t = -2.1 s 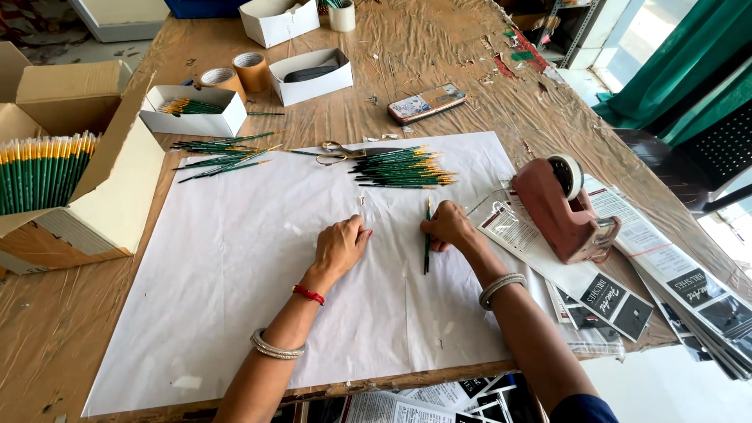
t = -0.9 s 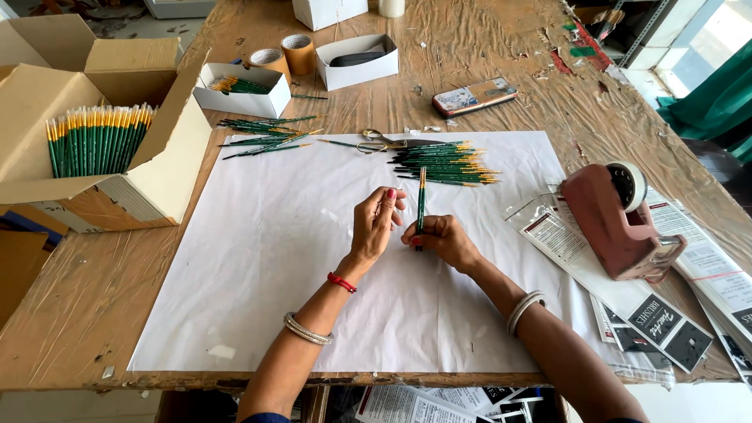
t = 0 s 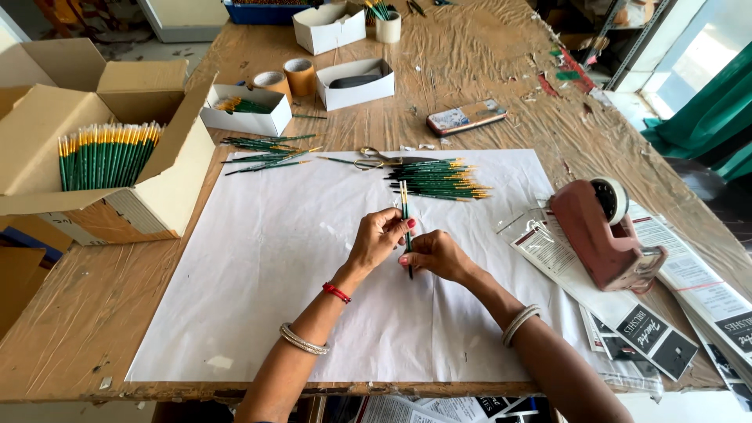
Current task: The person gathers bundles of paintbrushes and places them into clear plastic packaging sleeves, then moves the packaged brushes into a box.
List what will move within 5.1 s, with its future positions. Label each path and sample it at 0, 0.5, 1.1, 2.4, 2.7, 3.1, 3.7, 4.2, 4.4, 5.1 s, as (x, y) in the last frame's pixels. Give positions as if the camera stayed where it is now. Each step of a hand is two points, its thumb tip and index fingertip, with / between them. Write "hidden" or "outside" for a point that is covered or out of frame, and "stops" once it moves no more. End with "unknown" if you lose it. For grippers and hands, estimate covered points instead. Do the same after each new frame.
pair of green paintbrushes: (407, 229) (394, 249) (377, 248) stops
large bundle of green paintbrushes: hidden hidden hidden (87, 178) (76, 170) (75, 144) (475, 328) (503, 282) (496, 280) (498, 273)
open cardboard box of paintbrushes: (115, 159) (115, 159) (117, 149) (75, 198) (58, 199) (85, 218) stops
left hand: (411, 222)/(409, 227) (411, 233)/(390, 215) (108, 164)/(104, 169) (120, 199)/(23, 184) (100, 196)/(40, 177) (93, 163)/(16, 138) (463, 327)/(479, 330) (490, 303)/(470, 279) (504, 340)/(490, 253) (502, 316)/(494, 264)
right hand: (406, 254)/(408, 258) (412, 239)/(425, 242) (416, 238)/(428, 240) (413, 241)/(425, 244) (410, 240)/(421, 242) (410, 217)/(416, 212) (458, 410)/(439, 401) (492, 278)/(494, 265) (477, 281)/(482, 266) (474, 270)/(482, 259)

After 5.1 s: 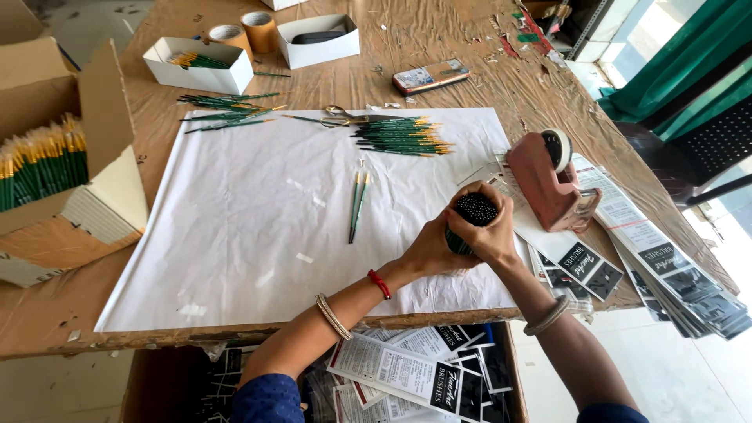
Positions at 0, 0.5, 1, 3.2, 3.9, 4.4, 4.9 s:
large bundle of green paintbrushes: (470, 222) (469, 221) (384, 212) (342, 198) stops
left hand: (475, 258)/(467, 212) (326, 179)/(327, 177) (279, 164)/(311, 170) outside unknown
right hand: (450, 215)/(457, 205) (452, 206)/(462, 196) (355, 233)/(358, 220) unknown

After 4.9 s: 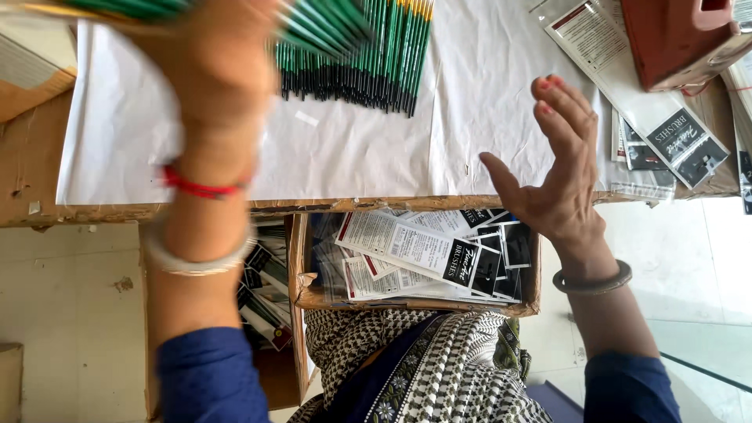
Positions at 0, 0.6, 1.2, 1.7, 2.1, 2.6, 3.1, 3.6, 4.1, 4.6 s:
bundle of green paintbrushes: (253, 18) (535, 224) (581, 99) (550, 101) (576, 95) (561, 105) (474, 53) (414, 35) (427, 33) (442, 39)
left hand: (334, 6)/(335, 44) (541, 203)/(567, 185) (522, 176)/(531, 192) (505, 155)/(485, 99) (426, 136)/(417, 108) (308, 123)/(301, 115) (310, 131)/(303, 124) (309, 132)/(306, 125) stops
right hand: (489, 150)/(533, 108) (509, 284)/(516, 283) (555, 93)/(580, 68) (550, 74)/(566, 61) (574, 62)/(591, 48) (552, 75)/(553, 77) (426, 87)/(429, 84) (415, 88)/(387, 62) (431, 135)/(398, 35) (515, 179)/(503, 162)

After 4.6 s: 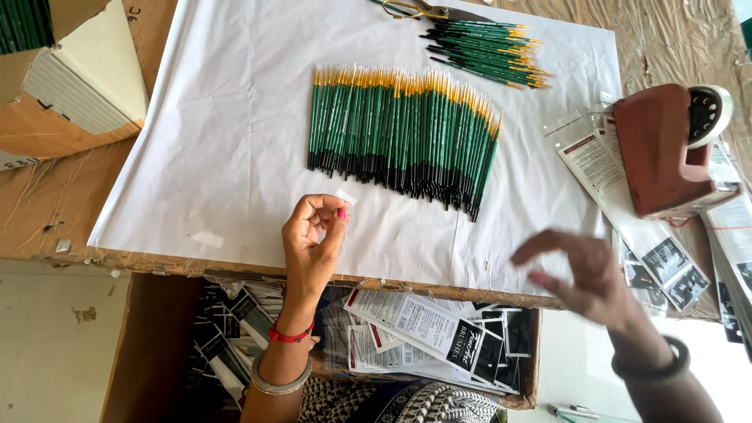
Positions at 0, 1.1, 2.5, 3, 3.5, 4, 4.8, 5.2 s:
printed clear plastic sleeve: (425, 325) (429, 352) stops
small bunch of green paintbrushes: hidden hidden (517, 218) (513, 191) (510, 194) (510, 196) (506, 194) (503, 194)
left hand: (343, 210)/(342, 204) (353, 209)/(352, 203) (487, 195)/(490, 172) (519, 216)/(518, 211) (513, 226)/(515, 215) (510, 227)/(511, 213) (503, 229)/(506, 213) (501, 225)/(506, 215)
right hand: (525, 283)/(515, 265) (460, 358)/(443, 330) (495, 220)/(487, 215) (476, 218)/(471, 208) (473, 221)/(470, 213) (470, 222)/(467, 215) stops

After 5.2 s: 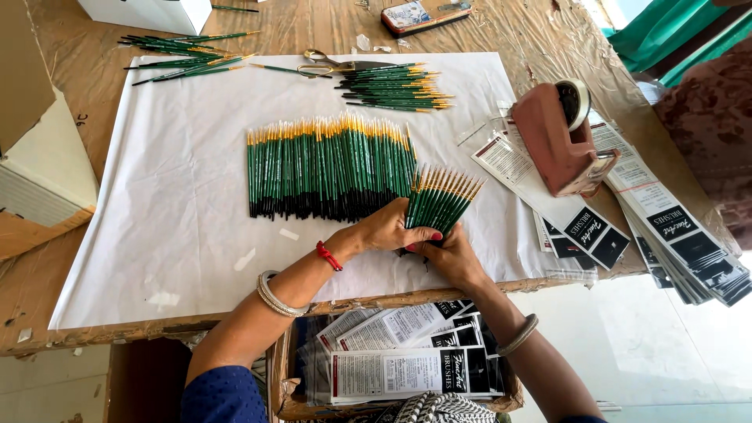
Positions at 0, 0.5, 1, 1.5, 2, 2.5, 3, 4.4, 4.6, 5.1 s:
small bunch of green paintbrushes: (436, 210) (433, 211) (433, 211) (433, 213) (443, 213) (446, 208) (408, 192) (395, 180) (383, 218) outside
left hand: (438, 238)/(441, 228) (439, 242)/(442, 228) (439, 242)/(442, 228) (440, 242)/(440, 229) (441, 240)/(444, 208) (435, 197)/(431, 186) (424, 181)/(427, 183) (420, 178)/(426, 189) (415, 206)/(405, 223) (172, 210)/(128, 188)
right hand: (413, 243)/(410, 233) (413, 244)/(409, 233) (410, 246)/(408, 233) (412, 243)/(410, 234) (414, 238)/(410, 224) (415, 232)/(410, 219) (415, 232)/(404, 213) (416, 228)/(401, 214) (431, 212)/(420, 217) (438, 197)/(427, 203)

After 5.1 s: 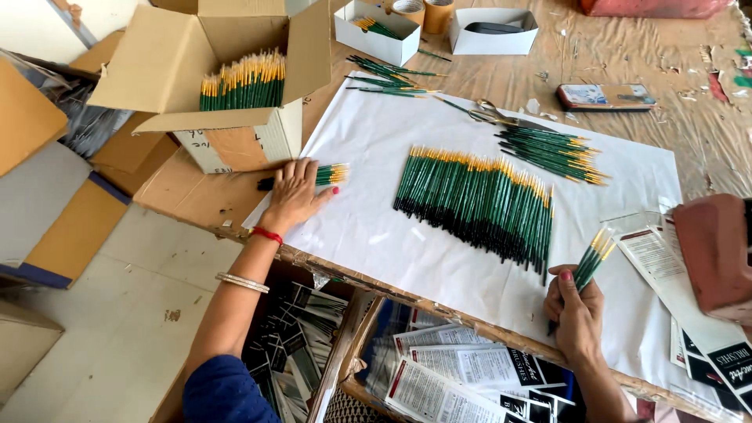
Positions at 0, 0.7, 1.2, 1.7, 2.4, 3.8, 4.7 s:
open cardboard box of paintbrushes: (235, 94) (254, 99) (248, 80) (272, 106) stops
small bunch of green paintbrushes: (305, 177) (352, 204) stops
handful of green paintbrushes: hidden (547, 234) (576, 302) (550, 302) (539, 297) (547, 304) (546, 302)
left hand: (339, 190)/(320, 163) (319, 176)/(303, 170) (320, 153)/(308, 147) (558, 328)/(565, 317) (551, 331)/(557, 318) (606, 177)/(609, 172) (547, 276)/(545, 275)
right hand: (571, 270)/(555, 272) (540, 224)/(557, 235) (555, 293)/(549, 284) (515, 320)/(516, 307) (506, 322)/(507, 308) (515, 319)/(506, 308) (507, 314)/(501, 302)

